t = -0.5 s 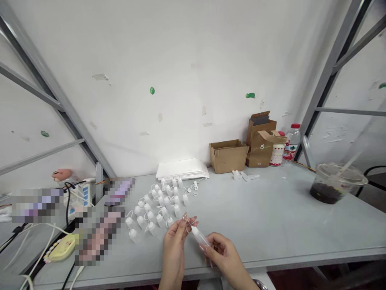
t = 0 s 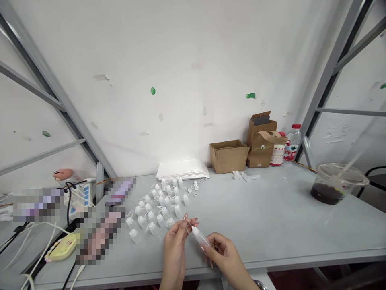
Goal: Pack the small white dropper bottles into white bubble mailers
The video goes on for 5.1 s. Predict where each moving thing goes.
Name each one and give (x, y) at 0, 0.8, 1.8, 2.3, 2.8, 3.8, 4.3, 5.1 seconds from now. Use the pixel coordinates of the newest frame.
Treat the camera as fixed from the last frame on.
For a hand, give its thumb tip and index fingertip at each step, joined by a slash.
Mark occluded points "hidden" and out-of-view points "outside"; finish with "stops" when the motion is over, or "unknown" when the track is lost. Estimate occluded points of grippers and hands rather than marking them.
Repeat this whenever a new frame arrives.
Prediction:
right hand: (201, 244)/(204, 250) (200, 244)/(202, 251) (202, 242)/(202, 241) (203, 242)/(205, 246) stops

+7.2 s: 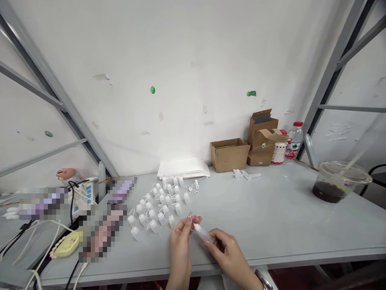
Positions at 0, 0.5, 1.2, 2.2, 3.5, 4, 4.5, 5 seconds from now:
small white dropper bottle with tethered cap: (203, 234) (203, 234) (206, 232) (206, 232) (207, 233) (204, 238) (192, 213) (187, 214)
left hand: (193, 216)/(195, 218) (194, 217)/(196, 218) (198, 221)/(196, 213) (198, 225)/(200, 219) (199, 221)/(199, 214) (204, 224)/(207, 224) (185, 242)/(187, 229) (191, 236)/(195, 229)
right hand: (205, 239)/(206, 245) (204, 240)/(206, 246) (205, 238)/(205, 242) (207, 237)/(206, 243) (209, 234)/(208, 245) (202, 245)/(200, 243) (192, 216)/(192, 214) (211, 198)/(209, 193)

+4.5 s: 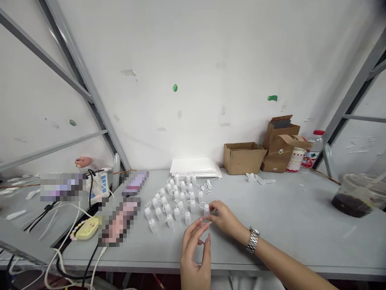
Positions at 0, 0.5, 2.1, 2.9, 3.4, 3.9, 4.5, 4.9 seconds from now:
small translucent dropper bottle: hidden (249, 177) (249, 177) (249, 177) (249, 177) (248, 178) (226, 190) (226, 189)
thin white plastic tether strap: hidden hidden hidden hidden hidden (225, 193) (219, 184) (220, 185)
left hand: (207, 238)/(207, 225) (211, 233)/(213, 226) (220, 207)/(220, 195) (220, 201)/(221, 193) (221, 195)/(220, 191) (224, 193)/(227, 194) (220, 183)/(219, 182) (221, 185)/(220, 182)
right hand: (207, 215)/(207, 212) (226, 199)/(223, 193) unknown

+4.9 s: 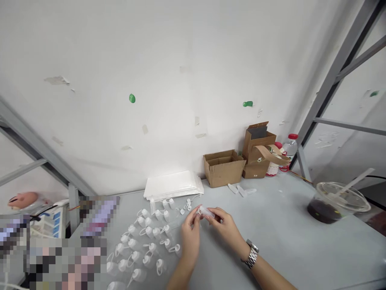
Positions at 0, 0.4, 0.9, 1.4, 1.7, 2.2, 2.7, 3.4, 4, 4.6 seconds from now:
small translucent dropper bottle: (207, 213) (208, 212) (204, 217) (204, 221) (202, 221) (202, 222) (205, 218) (203, 219) (201, 219) (206, 220)
thin white plastic tether strap: (199, 213) (201, 212) (198, 209) (199, 212) (196, 212) (197, 210) (193, 213) (197, 210) (198, 207) (195, 204)
left hand: (199, 213)/(199, 207) (203, 213)/(203, 206) (198, 210)/(201, 207) (199, 210)/(201, 208) (199, 210)/(201, 210) (198, 210)/(199, 210) (201, 211)/(203, 211) (199, 210)/(202, 211) (199, 209)/(204, 206) (201, 210)/(209, 211)
right hand: (207, 215)/(203, 213) (208, 214)/(204, 208) (205, 220)/(204, 227) (208, 221)/(203, 230) (205, 224)/(203, 230) (205, 222)/(202, 231) (204, 221)/(203, 223) (202, 223)/(202, 223) (203, 222)/(200, 227) (209, 219)/(206, 228)

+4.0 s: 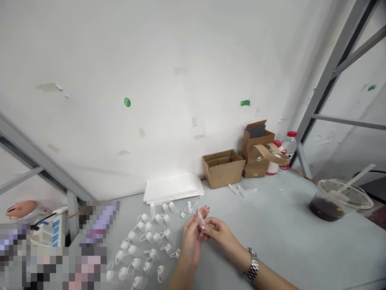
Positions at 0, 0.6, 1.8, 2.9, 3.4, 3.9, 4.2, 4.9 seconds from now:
small translucent dropper bottle: (202, 222) (206, 223) (205, 221) (204, 224) (213, 228) (199, 217) (200, 217) (206, 219)
thin white plastic tether strap: (198, 209) (195, 207) (197, 205) (196, 207) (207, 211) (198, 201) (204, 201) hidden
small white nozzle cap: hidden hidden hidden hidden hidden hidden (215, 202) (213, 214)
left hand: (199, 211)/(205, 208) (201, 213)/(209, 213) (204, 216)/(205, 210) (203, 215)/(206, 207) (218, 231)/(214, 219) (204, 217)/(203, 215) (203, 217)/(201, 217) (206, 220)/(207, 217)

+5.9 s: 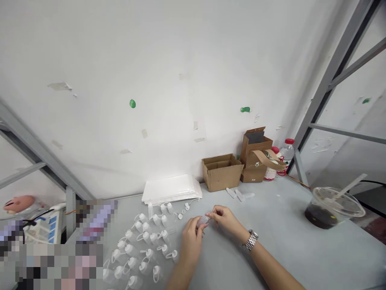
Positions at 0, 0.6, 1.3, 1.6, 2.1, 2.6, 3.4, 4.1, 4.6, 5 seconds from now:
thin white plastic tether strap: hidden hidden hidden hidden (194, 201) (185, 212) (186, 215) (186, 215) (188, 215) (189, 214)
small white nozzle cap: (209, 216) (209, 214) (208, 216) (207, 214) (196, 209) (194, 215) stops
left hand: (201, 223)/(204, 219) (202, 223)/(203, 221) (201, 225)/(204, 218) (200, 222)/(202, 217) (197, 216)/(202, 209) (185, 212)/(185, 206) (187, 212)/(189, 211) (187, 212)/(190, 212) (190, 213)/(192, 212) (190, 213)/(187, 205)
right hand: (207, 213)/(212, 218) (207, 216)/(205, 213) (205, 212)/(208, 222) (210, 205)/(210, 216) (201, 220)/(197, 224) (198, 224)/(201, 223) stops

